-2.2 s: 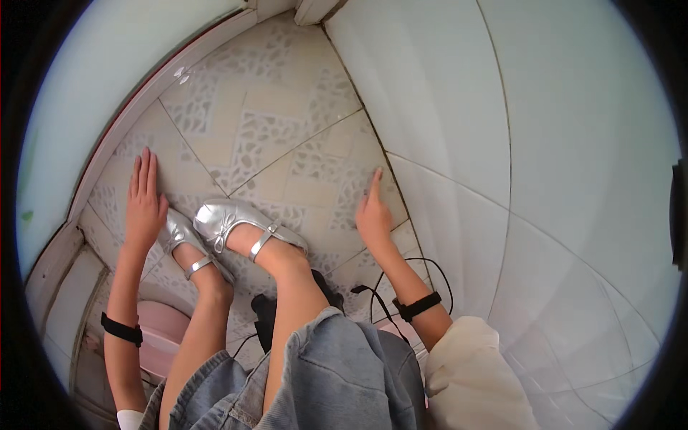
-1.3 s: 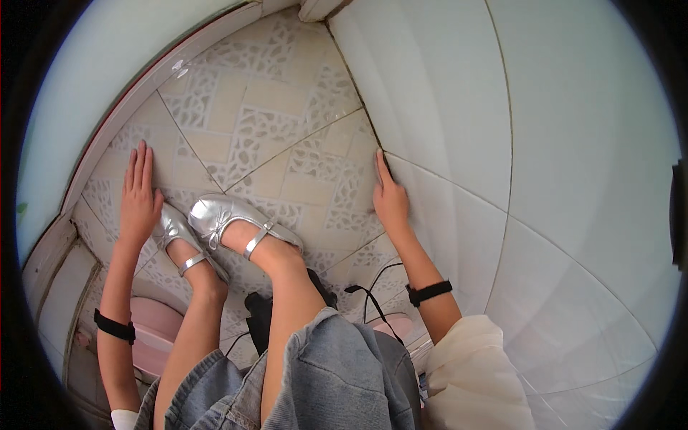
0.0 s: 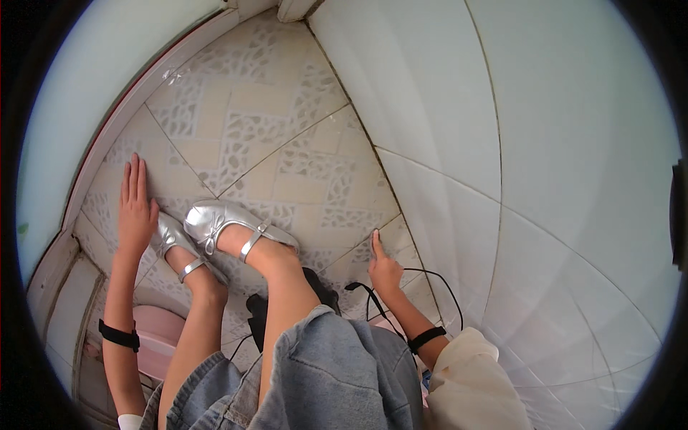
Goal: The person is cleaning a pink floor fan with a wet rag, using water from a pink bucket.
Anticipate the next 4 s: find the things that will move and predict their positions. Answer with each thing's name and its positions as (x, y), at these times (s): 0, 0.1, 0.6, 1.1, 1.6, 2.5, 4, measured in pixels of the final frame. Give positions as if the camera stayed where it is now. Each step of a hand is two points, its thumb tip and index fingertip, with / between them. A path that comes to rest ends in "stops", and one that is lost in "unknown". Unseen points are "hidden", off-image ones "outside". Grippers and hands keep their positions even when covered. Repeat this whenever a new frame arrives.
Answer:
right hand: (377, 261)/(379, 232) (378, 256)/(380, 230) (390, 233)/(398, 210) (365, 252)/(381, 227) (386, 248)/(403, 227) (391, 250)/(398, 222) (390, 265)/(390, 239)

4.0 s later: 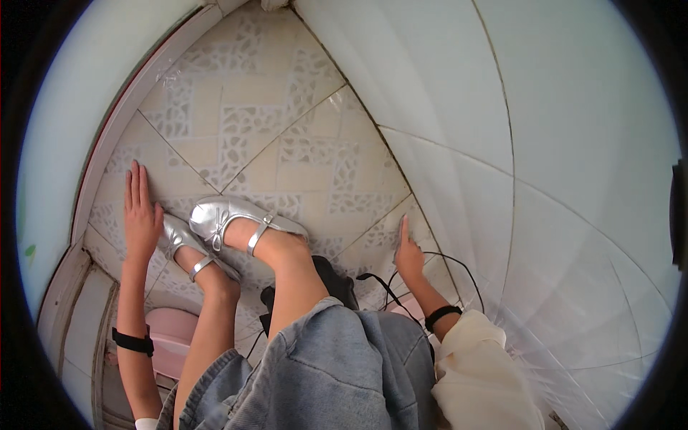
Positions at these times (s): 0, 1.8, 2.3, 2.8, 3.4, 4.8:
small gray rag: (398, 254) (410, 234) (403, 246) (410, 244) (410, 240) (403, 253)
right hand: (404, 248)/(403, 221) (417, 237)/(423, 214) (403, 248)/(427, 228) (407, 259)/(416, 231) (408, 252)/(423, 226) (401, 239)/(406, 244)

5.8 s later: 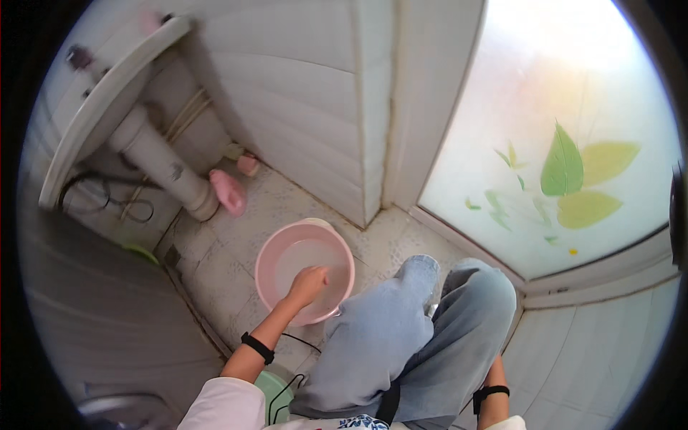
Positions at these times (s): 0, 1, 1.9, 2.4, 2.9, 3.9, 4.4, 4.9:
small gray rag: hidden hidden (289, 219) (308, 237) (302, 245) (297, 240) (292, 243) (299, 239)
pink plastic basin: (304, 272) (313, 258) (304, 253) (299, 249) (287, 251) stops
left hand: (322, 274)/(323, 279) (283, 291)/(289, 291) (262, 267)/(265, 268) (256, 268)/(260, 273) (241, 264)/(241, 260) (300, 256)/(291, 247) (297, 250)/(295, 246) (292, 241)/(293, 233)
right hand: (480, 327)/(485, 325) (477, 270)/(481, 261) (300, 232)/(287, 217) (327, 242)/(311, 236) (300, 240)/(304, 236) (303, 241)/(303, 240) (281, 228)/(289, 236) (296, 225)/(292, 237)

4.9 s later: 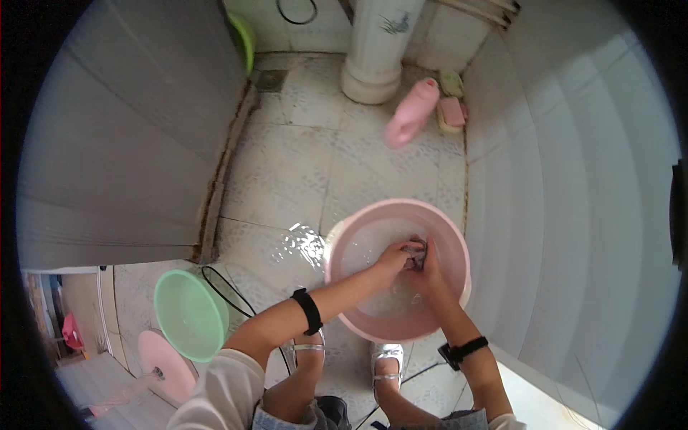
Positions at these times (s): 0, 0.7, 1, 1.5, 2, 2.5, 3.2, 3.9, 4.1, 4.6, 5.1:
small gray rag: (416, 255) (401, 223) (402, 227) (397, 230) (401, 238) (392, 240) (413, 247) (376, 250) (373, 249) stops
left hand: (412, 251)/(422, 246) (396, 212)/(405, 209) (398, 218)/(409, 215) (391, 225)/(399, 220) (379, 260)/(391, 245) (395, 221)/(395, 223) (394, 233)/(406, 241) (394, 228)/(391, 240) (387, 225)/(384, 238) (382, 227)/(383, 234) (377, 238)/(378, 236)
right hand: (430, 238)/(411, 238) (410, 264)/(406, 268) (410, 278)/(410, 276) (429, 252)/(429, 243) (417, 267)/(420, 249) (420, 254)/(421, 240) (429, 235)/(425, 230) (424, 247)/(422, 239) (421, 247)/(416, 244) (413, 240)/(405, 239) (423, 241)/(420, 240)

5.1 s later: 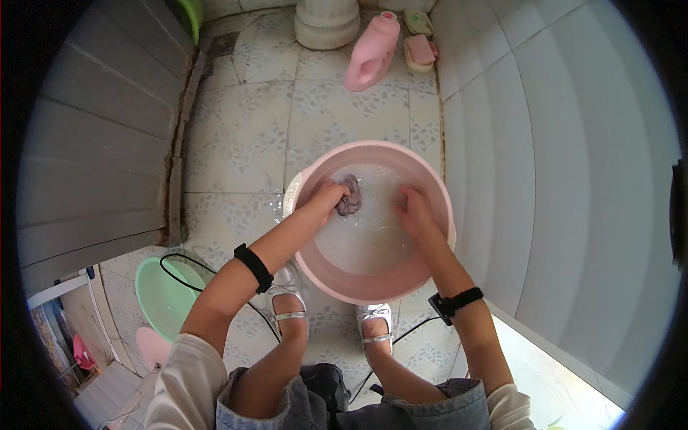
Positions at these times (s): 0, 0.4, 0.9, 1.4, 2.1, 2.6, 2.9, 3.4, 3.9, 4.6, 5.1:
small gray rag: (349, 196) (362, 197) (378, 196) (386, 199) (400, 203) (397, 210) (400, 208) (397, 191) (401, 198) (382, 196) (383, 196)
left hand: (349, 189)/(351, 187) (354, 199)/(359, 187) (358, 209)/(377, 189) (356, 218)/(362, 199) (395, 211)/(396, 195) (382, 214)/(386, 212) (377, 210)/(378, 205) (382, 197)/(380, 191) (378, 185)/(377, 187) (371, 180)/(370, 178) (375, 169)/(375, 164)
right hand: (402, 188)/(398, 187) (390, 193)/(382, 189) (394, 205)/(396, 191) (398, 203)/(400, 190) (403, 179)/(386, 176) (405, 187)/(400, 200) (407, 184)/(403, 204) (419, 172)/(394, 168) (418, 176)/(402, 177) (403, 191)/(407, 173) (418, 199)/(410, 183)

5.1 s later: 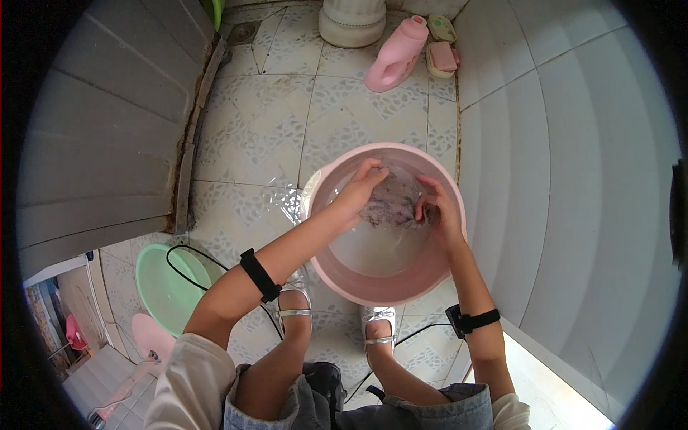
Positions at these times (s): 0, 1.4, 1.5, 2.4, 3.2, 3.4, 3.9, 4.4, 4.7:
small gray rag: (393, 199) (392, 198) (390, 198) (363, 223) (359, 215) (371, 213) (373, 213) (385, 191) (373, 218)
left hand: (388, 171)/(387, 166) (366, 201)/(369, 193) (368, 198)/(370, 191) (367, 196)/(383, 203) (365, 195)/(377, 196) (371, 191)/(384, 194) (370, 193)/(382, 195) (364, 169)/(377, 176) (366, 177)/(387, 191)
right hand: (428, 205)/(420, 188) (403, 201)/(409, 193) (404, 201)/(410, 196) (364, 209)/(367, 209) (368, 197)/(372, 207) (379, 190)/(382, 203) (377, 190)/(379, 199) (410, 183)/(398, 179) (375, 202)/(370, 196)

